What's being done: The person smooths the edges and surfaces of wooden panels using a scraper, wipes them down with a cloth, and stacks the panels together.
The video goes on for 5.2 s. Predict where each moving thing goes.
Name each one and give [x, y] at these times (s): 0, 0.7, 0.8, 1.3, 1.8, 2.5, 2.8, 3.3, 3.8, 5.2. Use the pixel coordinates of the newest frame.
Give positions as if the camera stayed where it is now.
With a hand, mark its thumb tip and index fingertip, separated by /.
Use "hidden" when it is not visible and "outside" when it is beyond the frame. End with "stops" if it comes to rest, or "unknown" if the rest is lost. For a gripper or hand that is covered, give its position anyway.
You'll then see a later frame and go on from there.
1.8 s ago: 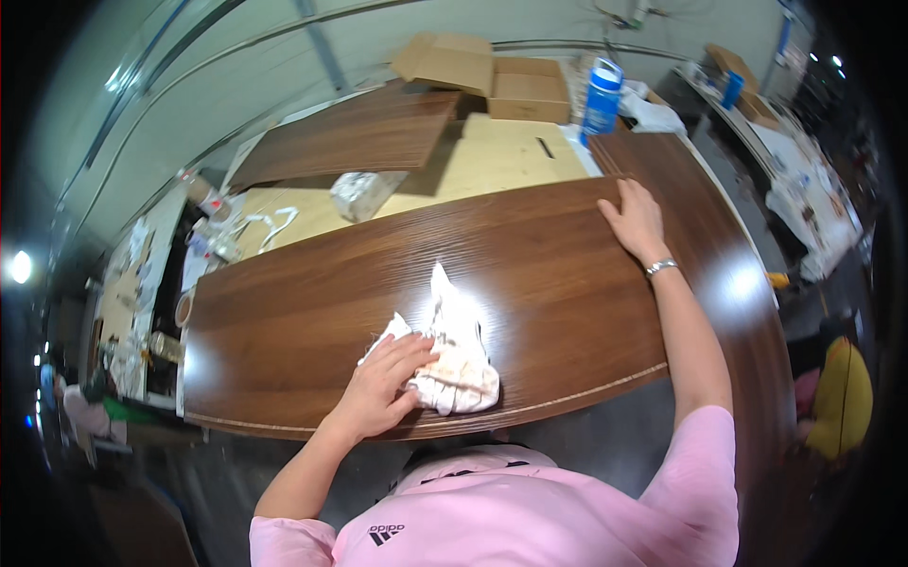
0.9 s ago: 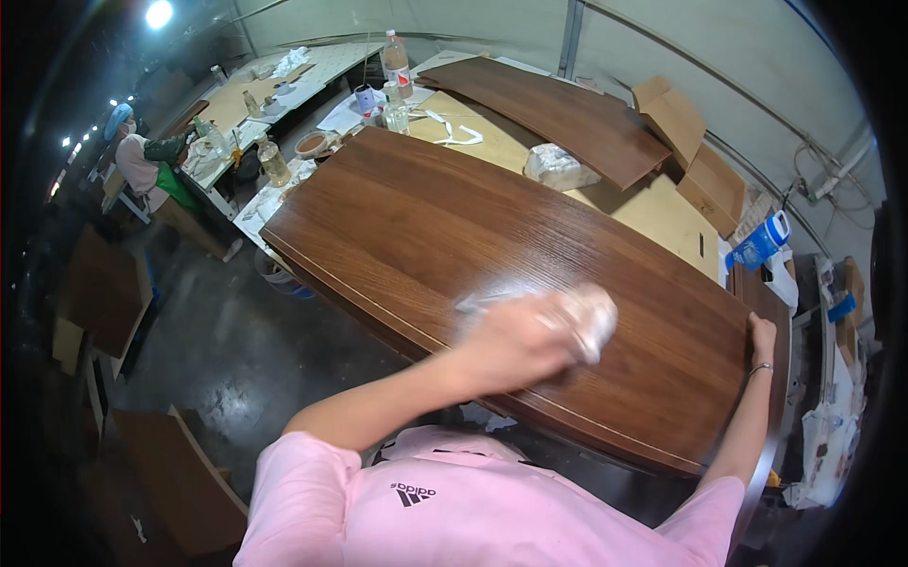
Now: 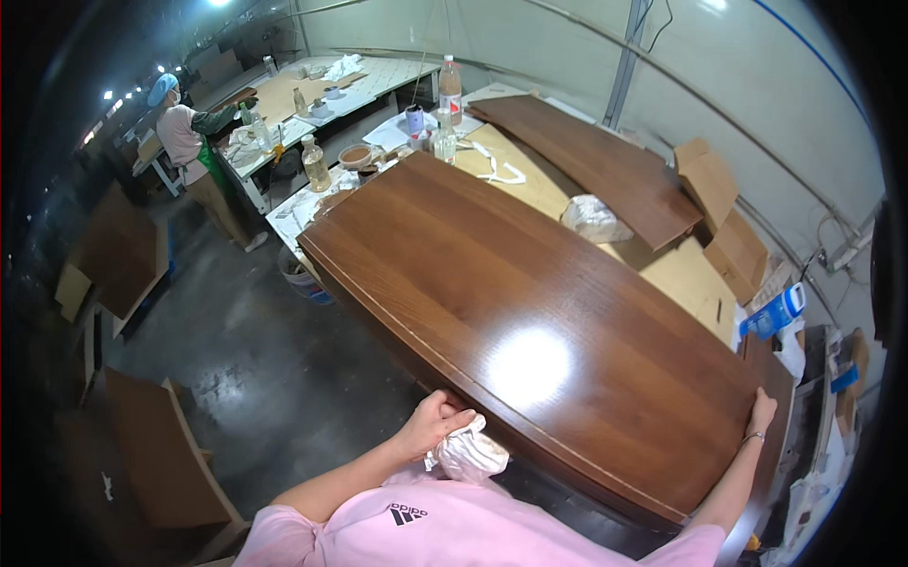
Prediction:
white wiping cloth: [470, 451] [415, 422] [413, 428] [480, 477] [677, 510] [682, 494] [692, 538] [677, 407] [682, 398] [683, 409]
long brown wood-grain panel: [539, 326] [553, 394] [557, 409] [577, 472] [674, 500] [686, 502] [685, 504] [688, 509] [695, 515] [701, 518]
left hand: [466, 408]/[463, 413] [417, 394]/[399, 406] [420, 397]/[401, 403] [497, 488]/[479, 483] [704, 489]/[703, 500] [701, 477]/[699, 488] [724, 528]/[723, 518] [701, 387]/[694, 393] [702, 381]/[694, 391] [712, 390]/[698, 397]
right hand: [760, 388]/[756, 402] [721, 515]/[711, 521] [701, 544]/[691, 548] outside outside outside outside outside outside outside

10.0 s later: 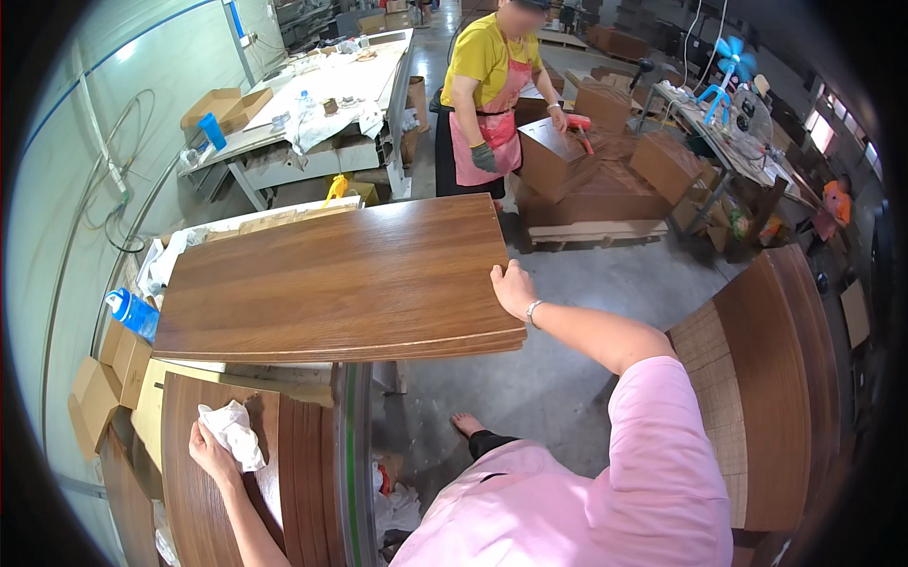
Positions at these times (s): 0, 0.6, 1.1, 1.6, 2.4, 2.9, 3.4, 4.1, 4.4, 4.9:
white wiping cloth: [233, 432] [235, 434] [238, 432] [238, 430] [239, 428] [235, 429] [233, 424] [222, 404] [233, 421] [235, 446]
left hand: [198, 419]/[212, 430] [199, 418]/[213, 427] [203, 416]/[217, 428] [202, 415]/[215, 429] [203, 413]/[216, 426] [200, 414]/[213, 426] [198, 409]/[212, 418] [193, 404]/[203, 406] [198, 407]/[212, 413] [194, 435]/[210, 450]

